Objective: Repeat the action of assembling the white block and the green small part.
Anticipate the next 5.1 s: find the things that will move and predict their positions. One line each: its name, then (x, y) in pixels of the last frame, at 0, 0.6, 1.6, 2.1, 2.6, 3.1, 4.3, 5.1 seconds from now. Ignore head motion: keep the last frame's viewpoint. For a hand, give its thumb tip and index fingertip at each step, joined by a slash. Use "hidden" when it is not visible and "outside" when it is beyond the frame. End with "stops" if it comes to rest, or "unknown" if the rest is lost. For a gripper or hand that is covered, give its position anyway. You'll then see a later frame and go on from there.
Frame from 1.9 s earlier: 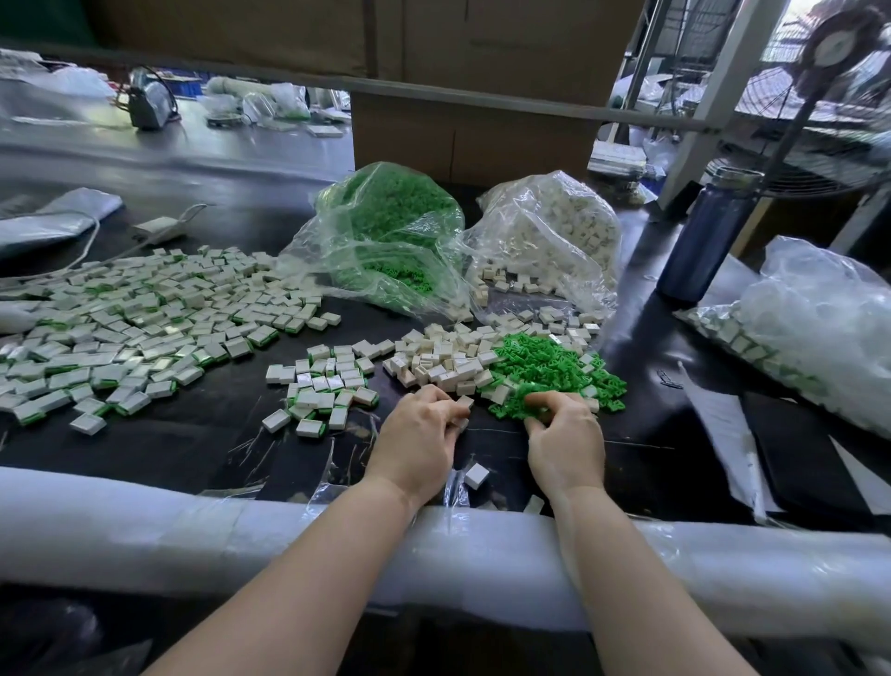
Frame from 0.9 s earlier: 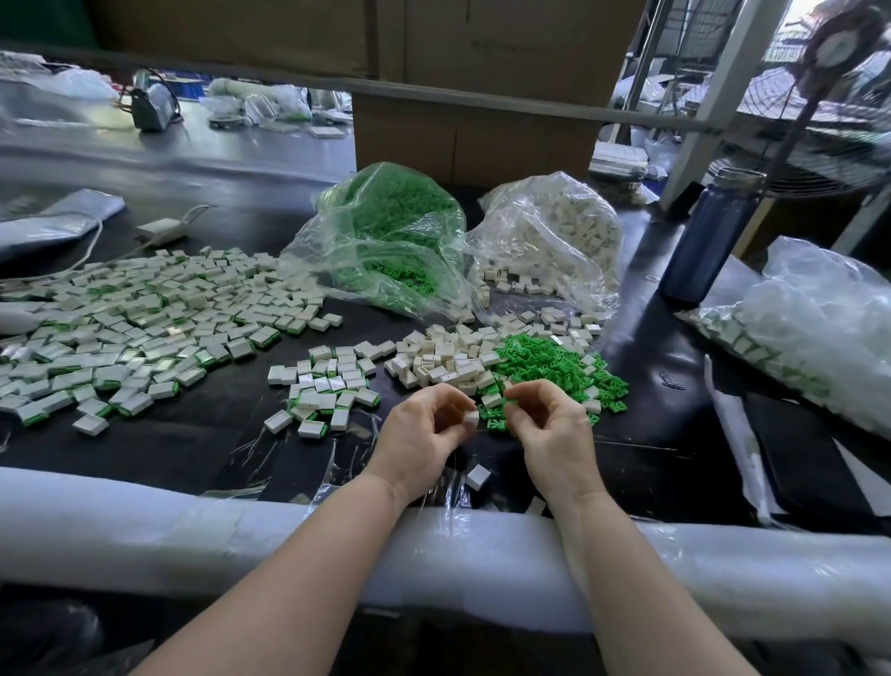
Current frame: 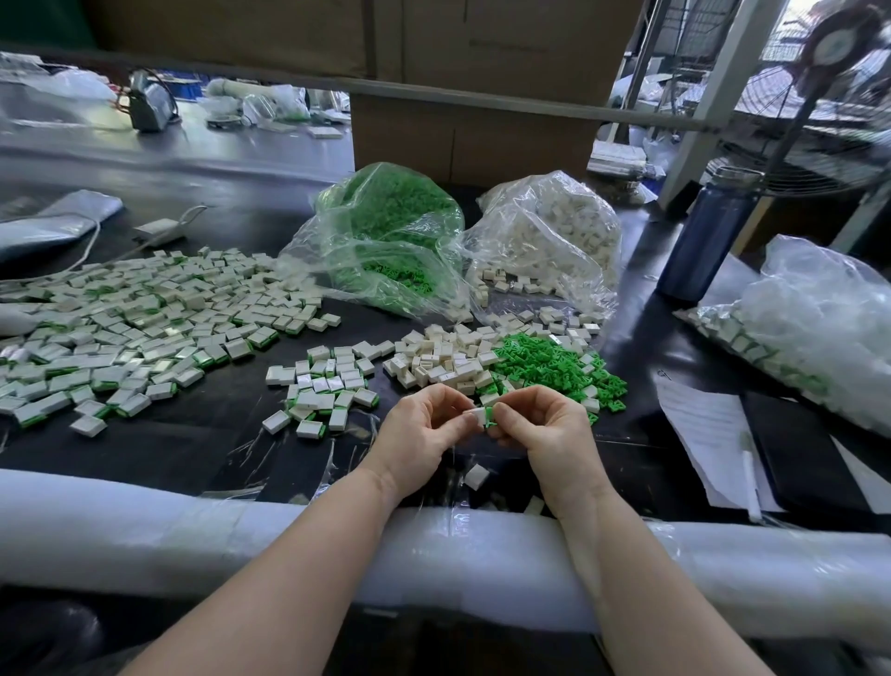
white block: (477, 417) (477, 420) (472, 419) (474, 426) (478, 421) (476, 422) (475, 436) (478, 421)
small green clip: (489, 417) (485, 420) (486, 418) (484, 415) (483, 413) (482, 416) (480, 434) (483, 417)
left hand: (477, 416)/(478, 413) (474, 415)/(481, 411) (478, 430)/(485, 412) (475, 421)/(481, 431) (485, 429)/(482, 407) (475, 417)/(482, 419) (476, 426)/(481, 426) (476, 414)/(482, 418)
right hand: (490, 408)/(493, 406) (483, 418)/(483, 412) (484, 416)/(488, 417) (480, 419)/(479, 430) (489, 413)/(487, 408) (483, 414)/(482, 418) (480, 427)/(479, 433) (485, 414)/(483, 414)

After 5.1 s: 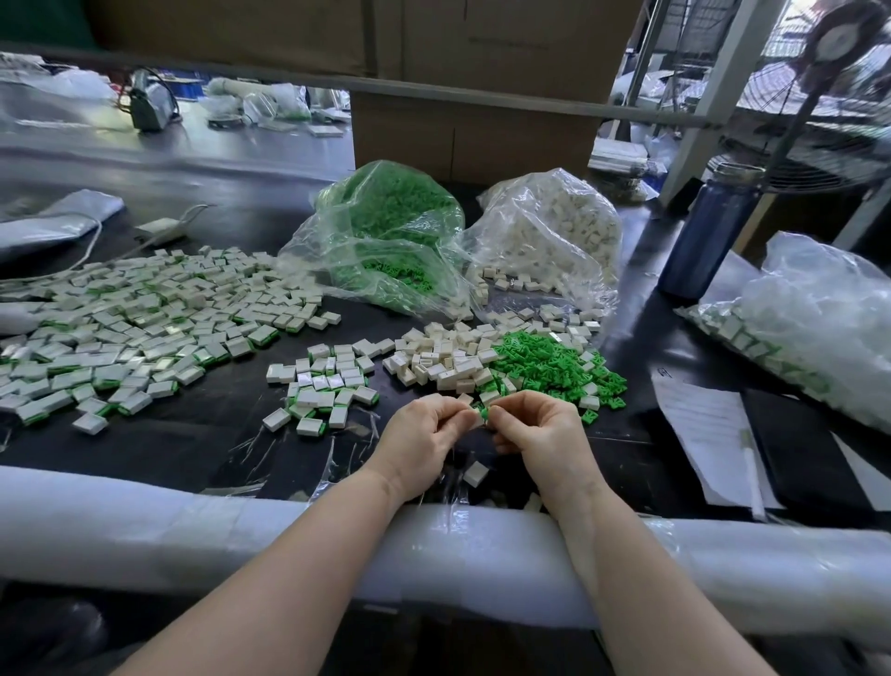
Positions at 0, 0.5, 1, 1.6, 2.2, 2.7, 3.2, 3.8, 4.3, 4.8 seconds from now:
white block: (477, 418) (477, 430) (472, 421) hidden hidden hidden (473, 414) (468, 466) stops
white block: (465, 399) (465, 399) (465, 399) (465, 399) (465, 399) (465, 399) (465, 399) (465, 399) (464, 404) (456, 420)
left hand: (476, 411)/(481, 416) (474, 422)/(478, 428) (477, 419)/(488, 415) (481, 431)/(495, 420) (480, 435)/(494, 429) (475, 431)/(492, 426) (472, 411)/(481, 402) (492, 429)/(487, 444) (476, 414)/(476, 381) (459, 413)/(470, 412)
right hand: (485, 411)/(483, 412) (480, 418)/(479, 426) (471, 418)/(478, 423) (469, 412)/(459, 423) (472, 413)/(463, 433) (470, 407)/(461, 429) (486, 413)/(481, 407) (547, 398)/(544, 395) (573, 411)/(569, 389) (550, 418)/(540, 401)

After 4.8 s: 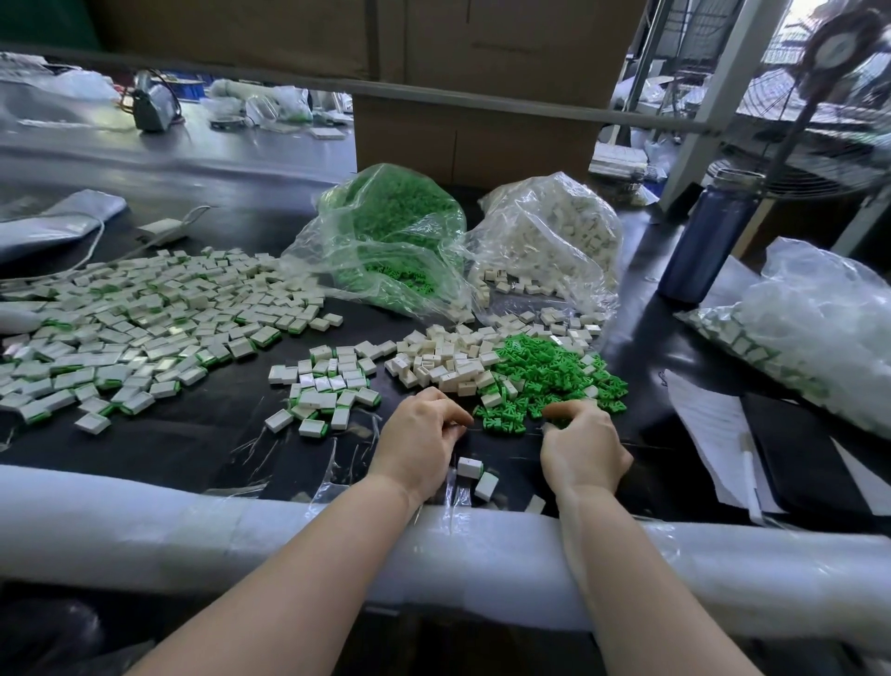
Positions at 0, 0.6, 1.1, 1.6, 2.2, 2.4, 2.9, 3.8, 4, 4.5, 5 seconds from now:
white block: (458, 422) (460, 424) (465, 419) (473, 418) (460, 411) (462, 414) (475, 420) (475, 429) (474, 433) (475, 437) (476, 429)
small green clip: hidden (555, 421) (516, 398) (498, 404) (496, 404) (494, 405) (485, 412) stops
left hand: (461, 416)/(472, 414) (467, 424)/(473, 410) (475, 422)/(477, 411) (479, 417)/(477, 410) (466, 407)/(474, 400) (465, 412)/(471, 402) (482, 421)/(480, 414) (473, 424)/(486, 419) (472, 425)/(486, 423) (476, 430)/(487, 427) (473, 422)/(486, 421)
right hand: (550, 421)/(541, 404) (552, 419)/(552, 401) (514, 404)/(513, 396) (495, 410)/(499, 401) (491, 411)/(493, 404) (491, 411)/(493, 404) (488, 414)/(484, 406) (481, 428)/(482, 419) (479, 432)/(483, 424) (478, 438)/(482, 427) (479, 429)/(486, 419)

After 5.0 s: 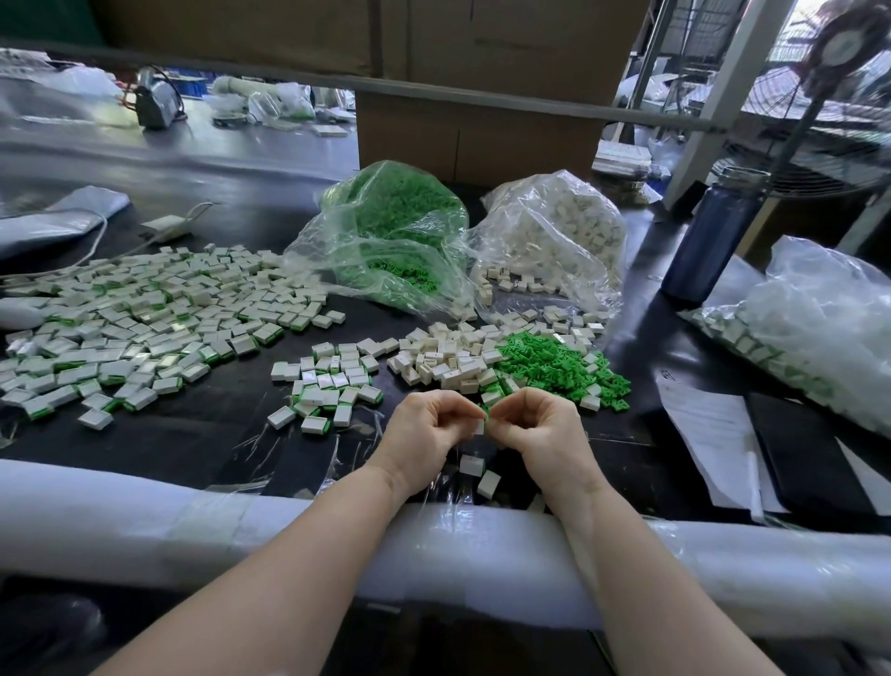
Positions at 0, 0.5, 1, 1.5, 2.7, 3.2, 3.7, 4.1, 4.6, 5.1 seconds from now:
right hand: (481, 427)/(488, 417) (482, 406)/(481, 416) (481, 412)/(483, 427) (480, 421)/(486, 434) (486, 407)/(484, 418) (482, 412)/(482, 423) (489, 410)/(486, 407) (483, 415)/(482, 423) (482, 412)/(483, 420) (476, 418)/(480, 421)

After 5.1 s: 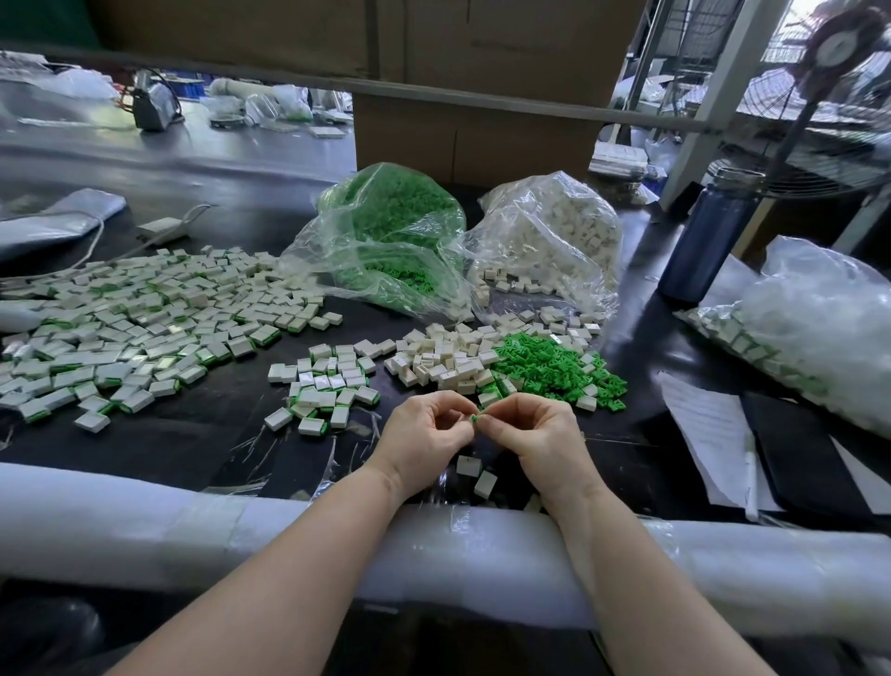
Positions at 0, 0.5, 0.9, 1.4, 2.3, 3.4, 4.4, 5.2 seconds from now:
left hand: (471, 421)/(484, 418) (479, 416)/(489, 408) (490, 421)/(496, 415) (486, 422)/(494, 414) (476, 432)/(492, 426) (483, 434)/(496, 432) (483, 434)/(496, 432) (488, 420)/(495, 418)
right hand: (473, 419)/(476, 422) (479, 396)/(461, 414) (474, 406)/(461, 422) (470, 408)/(458, 417) (473, 413)/(461, 425) (474, 415)/(461, 427) (473, 417)/(465, 428) (479, 396)/(462, 419)

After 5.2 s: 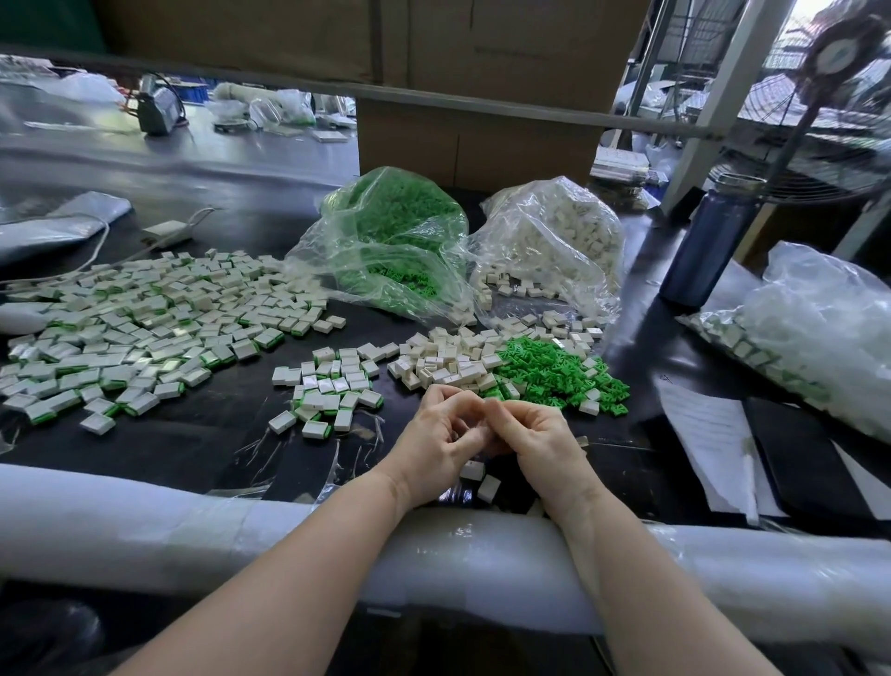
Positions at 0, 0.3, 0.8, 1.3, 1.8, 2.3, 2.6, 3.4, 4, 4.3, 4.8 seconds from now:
white block: hidden (478, 419) (473, 420) (439, 412) (406, 405) (375, 398) stops
small green clip: hidden hidden hidden hidden hidden hidden hidden (485, 424) (484, 433) (490, 418) (501, 407)
left hand: (491, 424)/(498, 422) (484, 418)/(484, 413) (479, 417)/(482, 413) (408, 396)/(400, 377) (432, 405)/(418, 374) (471, 414)/(459, 394) (466, 413)/(463, 405) (476, 423)/(473, 425) (475, 416)/(476, 425) (478, 414)/(477, 414) (478, 419)/(481, 413)
right hand: (482, 400)/(465, 423) (487, 411)/(484, 409) (488, 408)/(490, 412) (532, 407)/(526, 404) (499, 413)/(488, 379) (487, 423)/(470, 406) (505, 413)/(484, 399) (492, 422)/(477, 414) (496, 433)/(476, 433) (493, 419)/(484, 411) (501, 412)/(503, 406)

